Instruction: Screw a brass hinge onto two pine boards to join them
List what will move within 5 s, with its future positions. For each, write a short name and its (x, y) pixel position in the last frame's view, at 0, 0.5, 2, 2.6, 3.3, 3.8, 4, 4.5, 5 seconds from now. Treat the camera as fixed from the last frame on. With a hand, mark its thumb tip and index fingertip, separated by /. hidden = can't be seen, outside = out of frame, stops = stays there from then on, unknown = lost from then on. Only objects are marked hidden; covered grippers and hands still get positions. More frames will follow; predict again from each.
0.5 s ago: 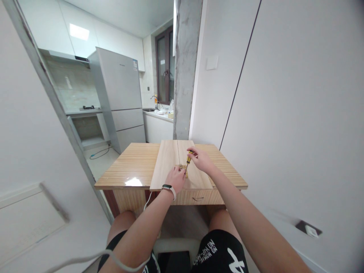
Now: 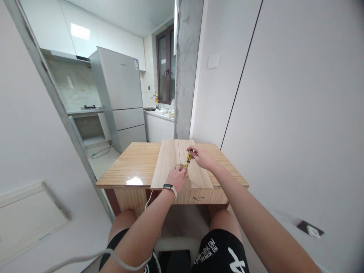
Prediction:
right hand: (191, 153)/(186, 151) (188, 152)/(191, 154) (189, 153)/(184, 152) (183, 155)/(190, 157) stops

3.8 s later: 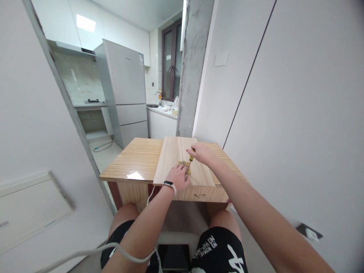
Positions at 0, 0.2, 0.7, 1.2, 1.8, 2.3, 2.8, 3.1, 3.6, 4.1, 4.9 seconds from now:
right hand: (187, 151)/(192, 155) (189, 149)/(193, 155) (187, 152)/(191, 155) (189, 151)/(188, 151) (187, 152)/(185, 151) (185, 153)/(190, 154) (188, 148)/(185, 149) (188, 148)/(183, 148) (186, 151)/(188, 151) stops

